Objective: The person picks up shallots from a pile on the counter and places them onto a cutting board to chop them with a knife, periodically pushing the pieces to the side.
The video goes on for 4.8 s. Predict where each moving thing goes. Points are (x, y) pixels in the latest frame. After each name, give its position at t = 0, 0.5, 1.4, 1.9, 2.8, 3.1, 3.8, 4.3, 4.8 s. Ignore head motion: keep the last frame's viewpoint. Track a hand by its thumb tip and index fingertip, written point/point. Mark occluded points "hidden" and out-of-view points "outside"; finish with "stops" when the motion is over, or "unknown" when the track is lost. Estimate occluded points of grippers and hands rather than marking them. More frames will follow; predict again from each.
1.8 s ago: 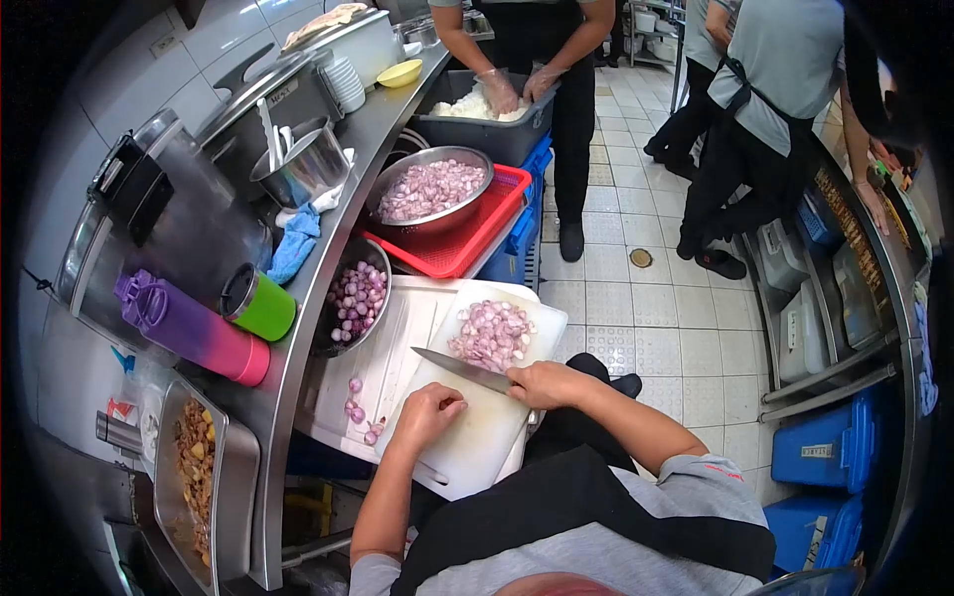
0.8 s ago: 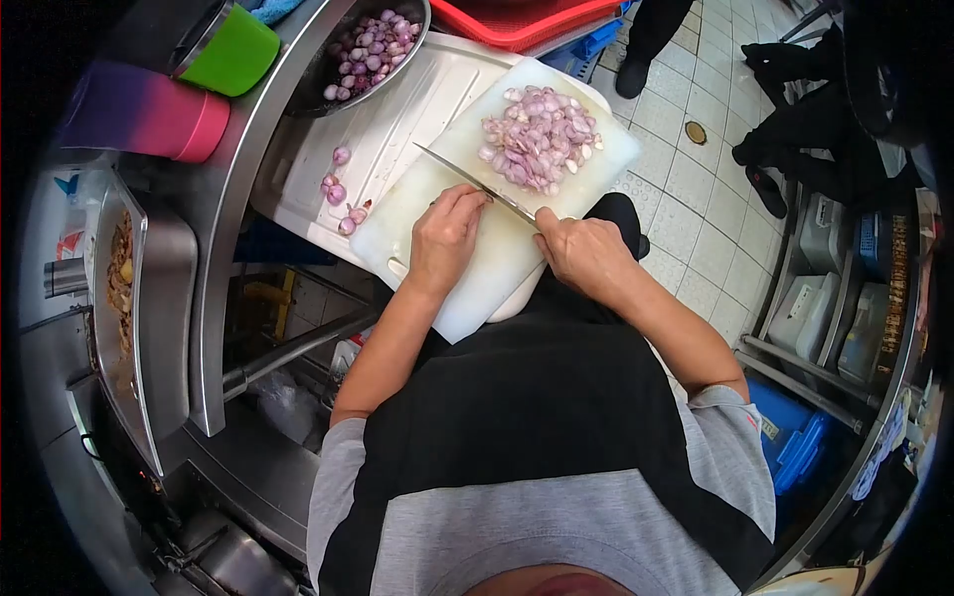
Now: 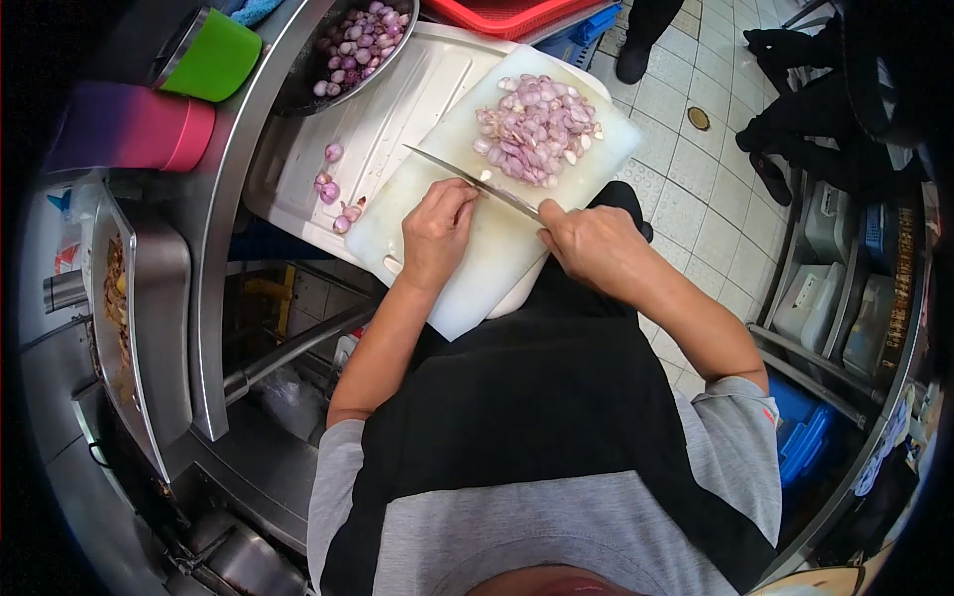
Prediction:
large kitchen knife: (489, 189) (486, 188) (505, 197) (471, 183) (522, 179) (519, 176) (512, 199) (490, 184) (483, 181)
round peeled purple shallot: (334, 152) (334, 152) (334, 152) (334, 152) (333, 145) (469, 203) (470, 191) stops
left hand: (470, 202)/(472, 194) (472, 202)/(471, 195) (471, 201)/(470, 195) (475, 202)/(474, 195) (340, 145)/(336, 132) (467, 212)/(467, 194) (464, 194)/(464, 180) stops
right hand: (546, 237)/(560, 224) (538, 233)/(552, 221) (557, 246)/(577, 235) (521, 230)/(537, 218) (563, 222)/(578, 213) (563, 222)/(581, 213) (565, 249)/(584, 239) (542, 232)/(559, 223) (535, 230)/(551, 222)

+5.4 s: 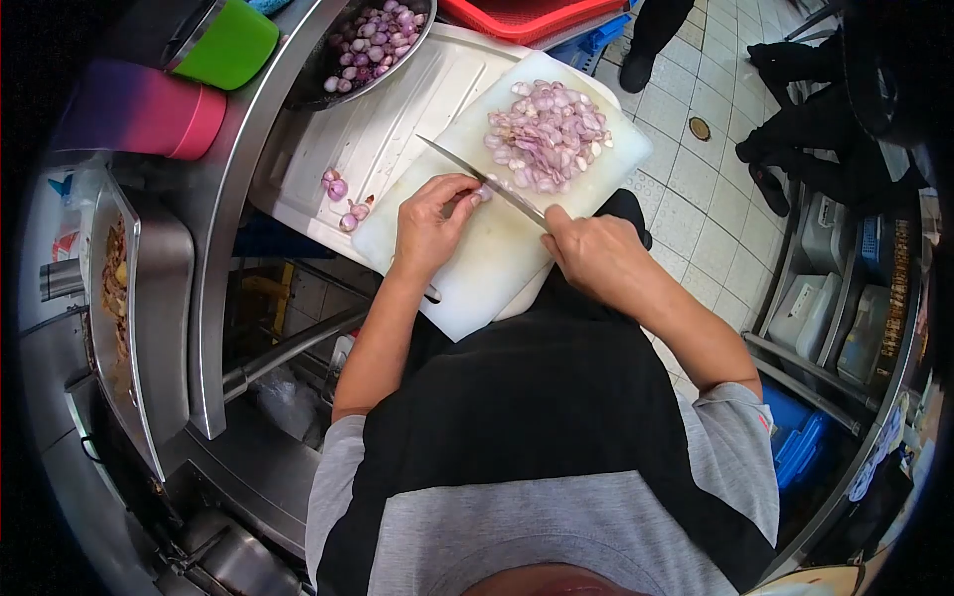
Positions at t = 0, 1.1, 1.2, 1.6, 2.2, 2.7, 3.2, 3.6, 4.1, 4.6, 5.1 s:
large kitchen knife: (498, 188) (494, 189) (487, 184) (491, 189) (486, 186) (488, 189) (496, 177) (500, 187) (485, 179) (491, 185) (479, 177)
right hand: (545, 240)/(562, 230) (543, 243)/(559, 235) (537, 239)/(553, 231) (541, 242)/(559, 234) (534, 241)/(554, 233) (536, 245)/(555, 235) (539, 225)/(555, 217) (545, 237)/(561, 227) (534, 231)/(549, 222) (535, 233)/(553, 222) (526, 230)/(544, 222)

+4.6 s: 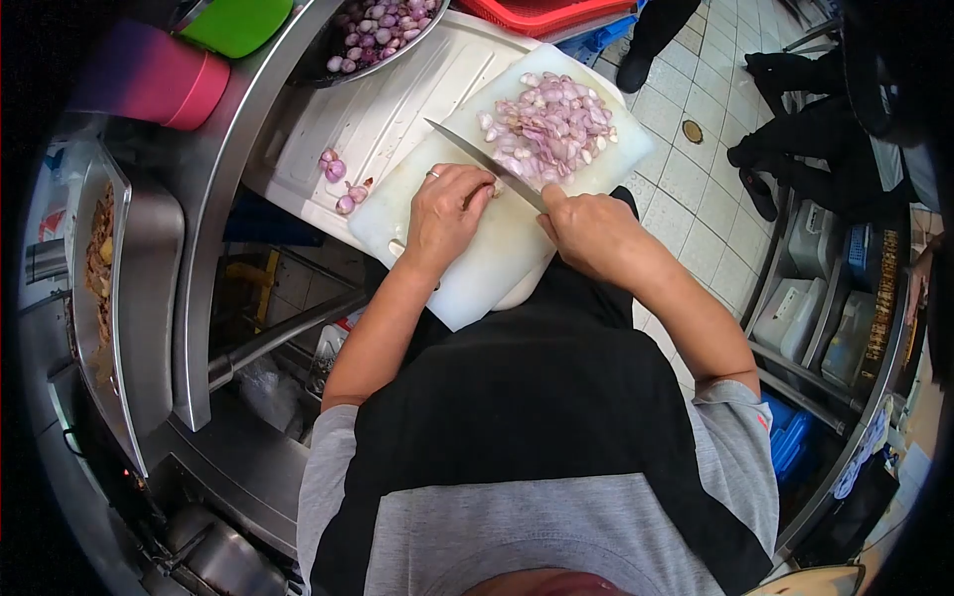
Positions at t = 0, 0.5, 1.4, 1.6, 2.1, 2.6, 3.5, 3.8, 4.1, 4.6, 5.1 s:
large kitchen knife: (498, 171) (485, 163) (511, 176) (509, 176) (517, 184) (514, 182) (497, 167) (517, 182) (516, 183) (490, 161) (520, 165)
left hand: (489, 190)/(487, 181) (486, 190)/(486, 180) (499, 196)/(503, 184) (498, 195)/(502, 184) (497, 195)/(502, 186) (497, 195)/(500, 189) (499, 194)/(500, 188) (497, 195)/(498, 189) (494, 195)/(497, 189) (509, 211)/(508, 190) (458, 156)/(455, 142)
right hand: (540, 221)/(558, 211) (530, 219)/(548, 211) (559, 231)/(578, 224) (555, 232)/(569, 226) (560, 239)/(577, 231) (565, 238)/(578, 233) (538, 222)/(554, 214) (559, 240)/(580, 231) (561, 241)/(579, 233) (535, 203)/(551, 194) (564, 226)/(584, 219)

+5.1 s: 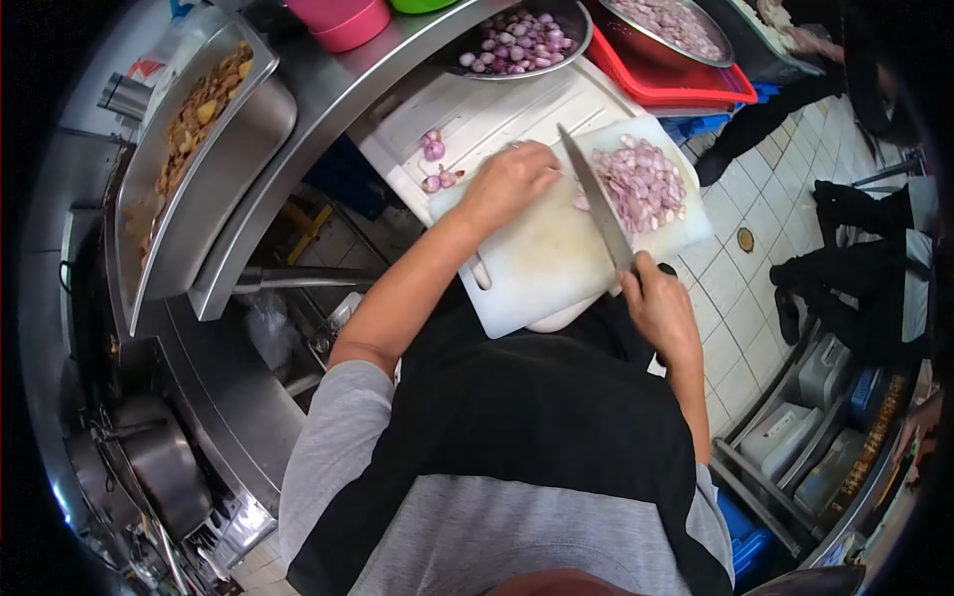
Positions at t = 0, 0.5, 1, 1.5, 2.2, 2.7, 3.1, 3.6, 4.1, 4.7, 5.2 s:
large kitchen knife: (601, 209) (599, 202) (597, 202) (604, 201) (602, 199) (589, 208) (591, 210) (582, 202) (584, 206) (591, 218) (587, 216)
peeled purple shallot: (431, 183) (431, 181) (449, 176) hidden hidden (565, 208) (572, 216) stops
left hand: (552, 181)/(554, 169) (425, 171)/(427, 161) (444, 185)/(455, 168) (488, 161)/(492, 152) (503, 146)/(512, 136) (572, 215)/(572, 199) (571, 220)/(576, 210) stops
right hand: (620, 273)/(638, 274) (620, 257)/(635, 257) (614, 258)/(631, 258) (616, 259)/(632, 260) (616, 258)/(633, 259) (612, 267)/(629, 265) (619, 267)/(632, 263) (607, 261)/(622, 258) (609, 266)/(625, 263) (614, 278)/(630, 276) (609, 277)/(626, 275)

